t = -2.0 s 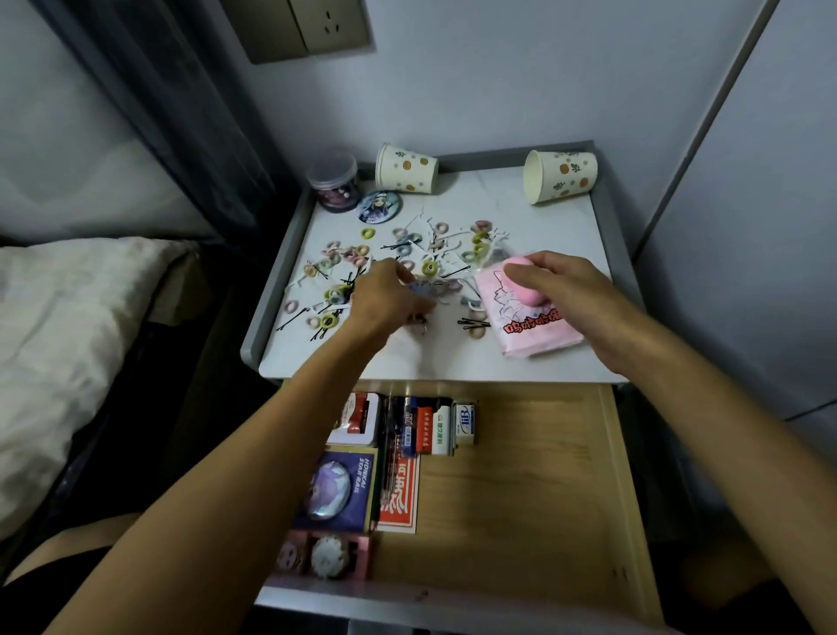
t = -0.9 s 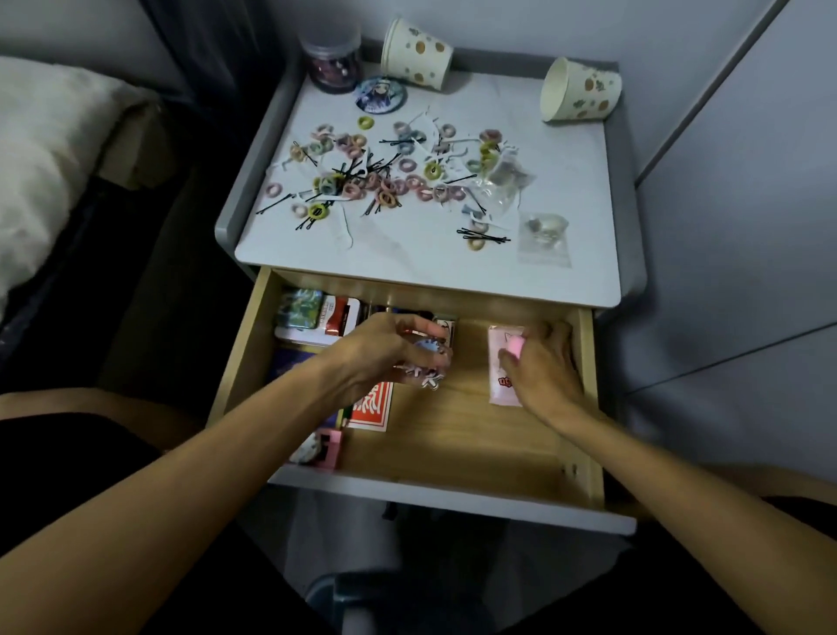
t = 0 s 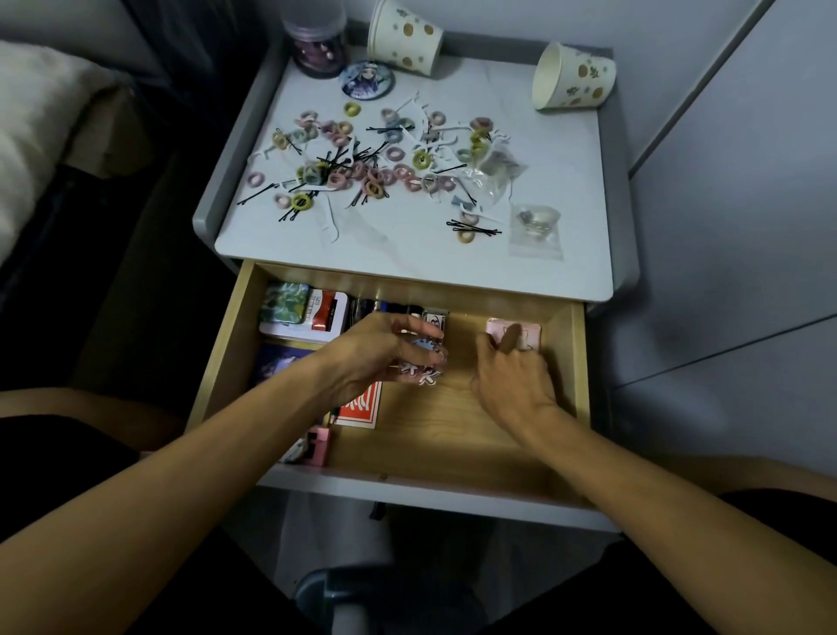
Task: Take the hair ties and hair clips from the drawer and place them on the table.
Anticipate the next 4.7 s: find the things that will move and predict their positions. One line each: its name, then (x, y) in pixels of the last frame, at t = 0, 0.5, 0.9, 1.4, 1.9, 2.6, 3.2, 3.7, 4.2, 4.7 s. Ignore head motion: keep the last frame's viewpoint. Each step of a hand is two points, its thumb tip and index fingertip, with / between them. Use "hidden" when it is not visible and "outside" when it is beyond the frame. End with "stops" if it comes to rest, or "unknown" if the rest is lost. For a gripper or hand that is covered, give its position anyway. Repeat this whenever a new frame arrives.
pink tissue pack: (513, 335) (517, 332) (503, 364) (503, 361) (510, 366) stops
blue and pink cartoon keychains: (425, 359) (426, 358) (421, 359) (412, 359) (411, 355) (395, 380) stops
left hand: (439, 364)/(444, 337) (439, 362)/(444, 336) (432, 363)/(438, 337) (423, 355)/(430, 334) (411, 333)/(420, 321) (391, 344)/(401, 324) (400, 352)/(409, 340) (397, 355)/(406, 348) (388, 331)/(395, 327) (465, 167)/(455, 158)
right hand: (487, 362)/(489, 344) (493, 369)/(502, 345) (530, 348)/(522, 334) (533, 353)/(528, 334) (406, 340)/(404, 336) (377, 376)/(390, 375) (390, 386)/(398, 393) (405, 376)/(412, 376) (455, 325)/(448, 322) (520, 224)/(539, 201)

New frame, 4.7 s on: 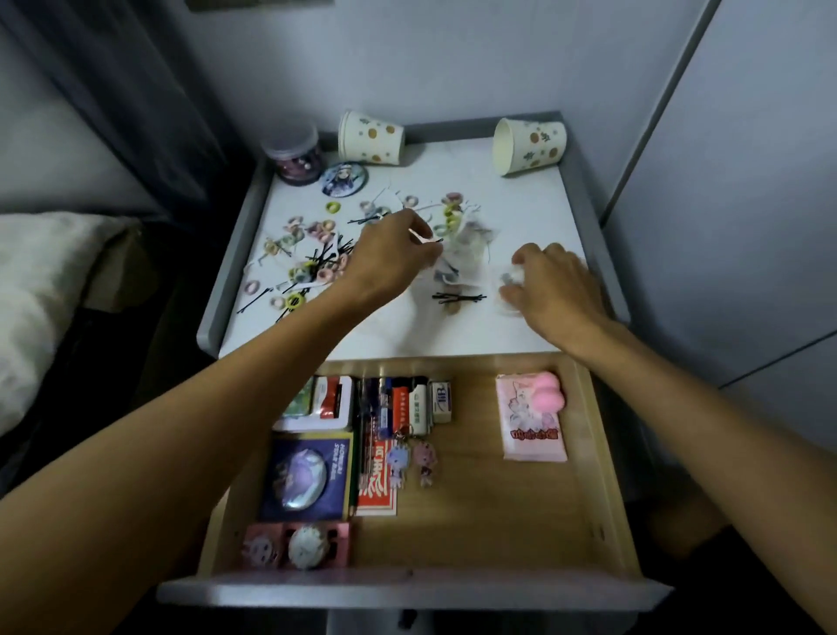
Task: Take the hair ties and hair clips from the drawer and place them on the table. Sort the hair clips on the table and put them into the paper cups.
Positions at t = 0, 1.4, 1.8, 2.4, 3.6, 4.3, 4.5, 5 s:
small clear plastic bag: (513, 284) (488, 410) (484, 403) hidden (477, 398) stops
small crinkled clear plastic bag: (466, 247) (396, 411) (412, 424) (440, 411) (477, 405) stops
patterned paper cup: (528, 145) (528, 145) (528, 145) (528, 145) (525, 146) (447, 199) (397, 255) (360, 280)
left hand: (440, 244)/(431, 236) (397, 418)/(399, 364) (407, 431)/(418, 405) (410, 432)/(405, 388) (436, 188)/(447, 194) (467, 238)/(425, 148) (437, 283)/(397, 212) (385, 302)/(357, 249)
right hand: (505, 284)/(519, 259) (489, 415)/(480, 399) (497, 412)/(475, 383) (445, 418)/(436, 397) (535, 192)/(542, 131) (439, 194)/(451, 171) (414, 245)/(407, 271) (476, 242)/(485, 241)

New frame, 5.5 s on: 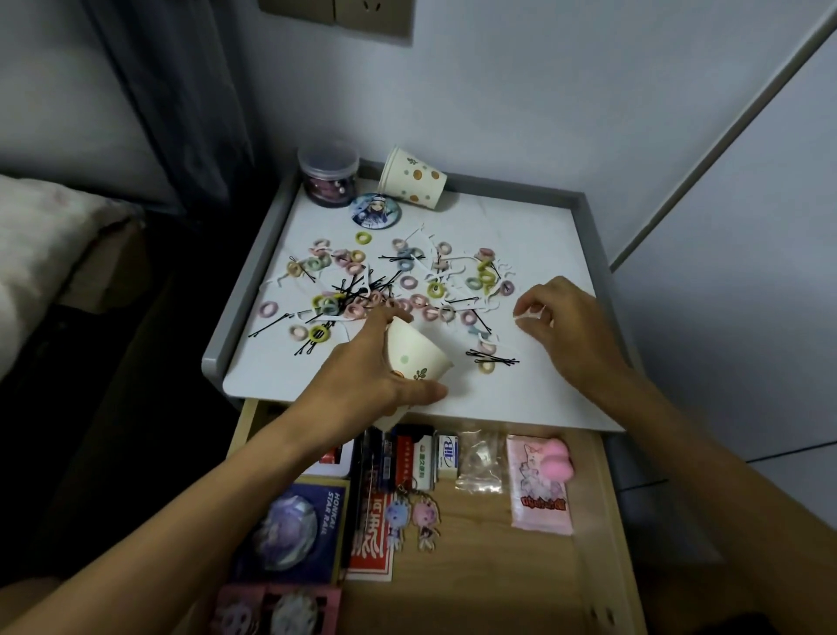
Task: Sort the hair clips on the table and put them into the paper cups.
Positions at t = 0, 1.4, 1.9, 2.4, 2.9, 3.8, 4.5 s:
patterned paper cup: (415, 356) (439, 368) (405, 339) (386, 316) (368, 298) (360, 288) (338, 272)
bunch of black bobby pins: (492, 357) (437, 375) hidden hidden hidden hidden hidden
left hand: (445, 391)/(414, 316) (448, 416)/(437, 311) (440, 378)/(406, 300) (427, 354)/(392, 281) (415, 337)/(378, 271) (408, 327)/(371, 260) (388, 303)/(348, 241)
right hand: (518, 320)/(516, 312) (459, 357)/(457, 357) (479, 311)/(487, 314) (491, 332)/(490, 315) (466, 297)/(465, 304) (479, 273)/(477, 276) (458, 311)/(448, 312)

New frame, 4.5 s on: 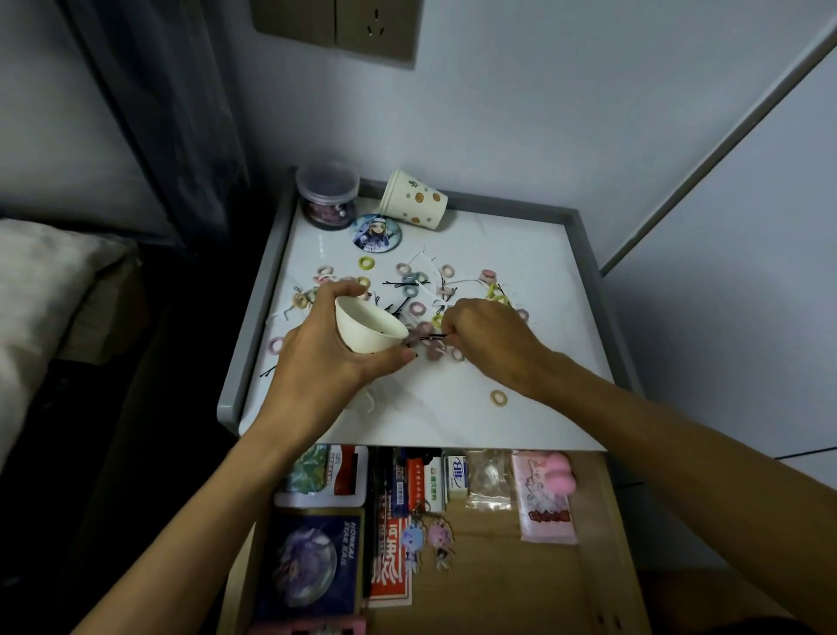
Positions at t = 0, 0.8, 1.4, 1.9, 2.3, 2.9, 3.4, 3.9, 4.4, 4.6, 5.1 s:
patterned paper cup: (369, 327) (397, 344) (391, 341) (357, 317) (349, 312) (356, 309) (359, 310) (365, 312) (360, 302) (340, 290) (322, 284)
bunch of black bobby pins: hidden hidden (395, 348) (359, 325) (355, 320) (363, 317) (364, 318) (372, 321) (367, 312) (351, 299) (334, 292)
left hand: (414, 350)/(368, 284) (431, 378)/(395, 304) (427, 379)/(387, 297) (398, 350)/(353, 277) (391, 345)/(344, 274) (412, 340)/(355, 273) (405, 342)/(355, 276) (408, 347)/(361, 275) (405, 335)/(354, 266) (386, 320)/(333, 249) (366, 311)/(309, 243)
right hand: (467, 335)/(456, 336) (485, 300)/(476, 306) (414, 311)/(400, 313) (460, 280)/(448, 279) (453, 289)/(448, 290) (496, 258)/(484, 258) (473, 297)/(468, 295) (471, 292)/(471, 298) (511, 273)/(503, 271) (524, 248)/(521, 249) (406, 283)/(402, 281)

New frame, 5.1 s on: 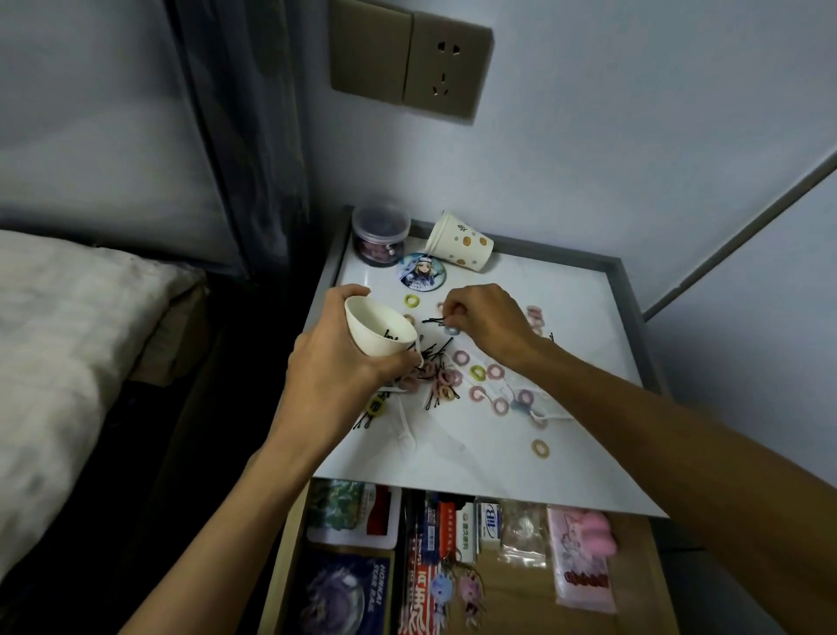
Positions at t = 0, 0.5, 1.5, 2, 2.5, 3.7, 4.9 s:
patterned paper cup: (381, 327) (380, 331) (374, 344) (386, 343) (360, 322) (392, 337) (417, 344)
bunch of black bobby pins: (391, 335) (392, 339) (384, 352) (391, 353) (369, 332) (399, 348) (422, 351)
left hand: (421, 357)/(370, 287) (421, 360)/(372, 291) (418, 377)/(370, 304) (425, 381)/(380, 301) (399, 356)/(354, 285) (429, 377)/(389, 302) (462, 382)/(416, 305)
right hand: (449, 323)/(445, 321) (453, 321)/(443, 320) (439, 278)/(432, 282) (419, 289)/(412, 290) (432, 359)/(420, 348) (465, 285)/(462, 288) (554, 323)/(557, 333)

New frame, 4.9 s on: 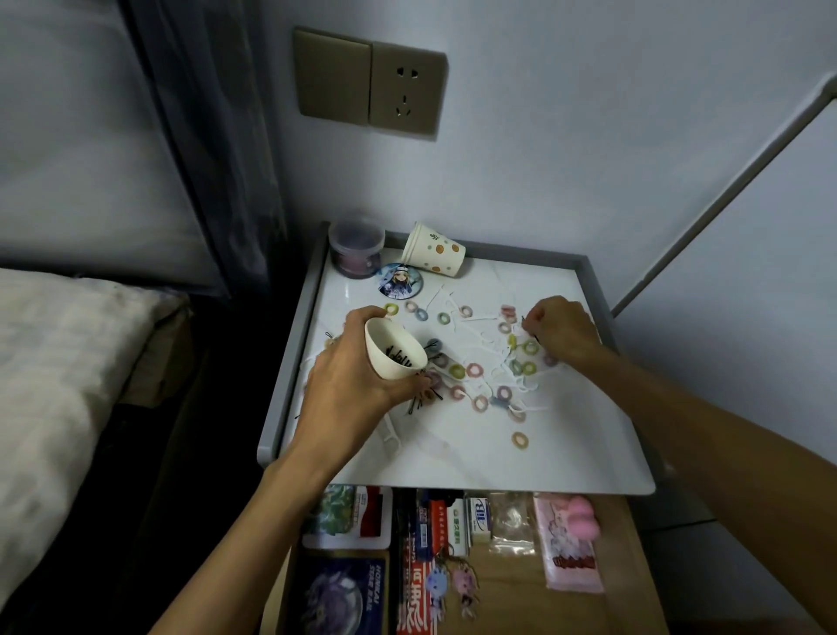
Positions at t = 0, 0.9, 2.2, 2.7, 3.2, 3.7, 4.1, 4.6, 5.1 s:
patterned paper cup: (394, 350) (339, 332) (373, 355) (362, 339) (361, 341) (357, 338) (358, 340) (360, 342) (370, 349)
bunch of black bobby pins: (399, 356) (349, 338) hidden (367, 346) (366, 346) (363, 344) (362, 347) (364, 348) (375, 354)
few black bobby pins: (418, 402) (418, 402) (418, 402) (414, 400) (417, 391) (416, 391) (412, 398) (415, 385) (386, 332)
left hand: (438, 382)/(391, 313) (381, 358)/(332, 298) (411, 384)/(377, 323) (402, 371)/(355, 303) (398, 368)/(351, 302) (397, 364)/(349, 300) (395, 367)/(350, 303) (396, 370)/(352, 304) (412, 378)/(365, 312)
right hand: (528, 321)/(532, 330) (408, 362)/(404, 345) (379, 352)/(362, 347) (421, 396)/(418, 378) (427, 368)/(428, 367) (465, 346)/(450, 327) (430, 378)/(414, 381) (436, 371)/(434, 374) (407, 325)/(396, 321)

